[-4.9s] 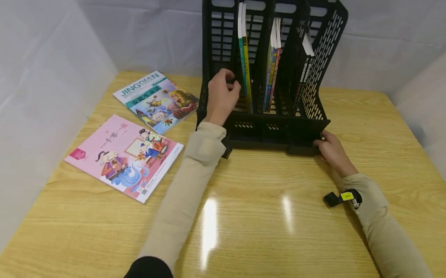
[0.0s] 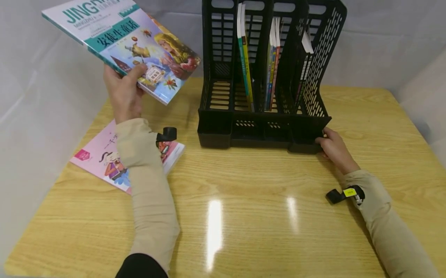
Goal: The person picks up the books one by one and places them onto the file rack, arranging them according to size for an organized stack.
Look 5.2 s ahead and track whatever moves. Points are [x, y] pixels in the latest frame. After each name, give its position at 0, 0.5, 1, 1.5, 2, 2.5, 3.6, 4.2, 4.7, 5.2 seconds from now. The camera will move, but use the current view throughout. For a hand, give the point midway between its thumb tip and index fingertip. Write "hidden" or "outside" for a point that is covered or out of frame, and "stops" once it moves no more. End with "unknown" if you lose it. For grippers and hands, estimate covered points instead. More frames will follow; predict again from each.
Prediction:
white and teal JINGDIAN book: [129, 43] [159, 37] [180, 36] [198, 44] [204, 43] [200, 43] [203, 56] [204, 62] [207, 62] [205, 53]
left hand: [132, 58] [155, 53] [170, 49] [190, 52] [193, 50] [193, 49] [197, 65] [197, 67] [198, 66] [197, 59]

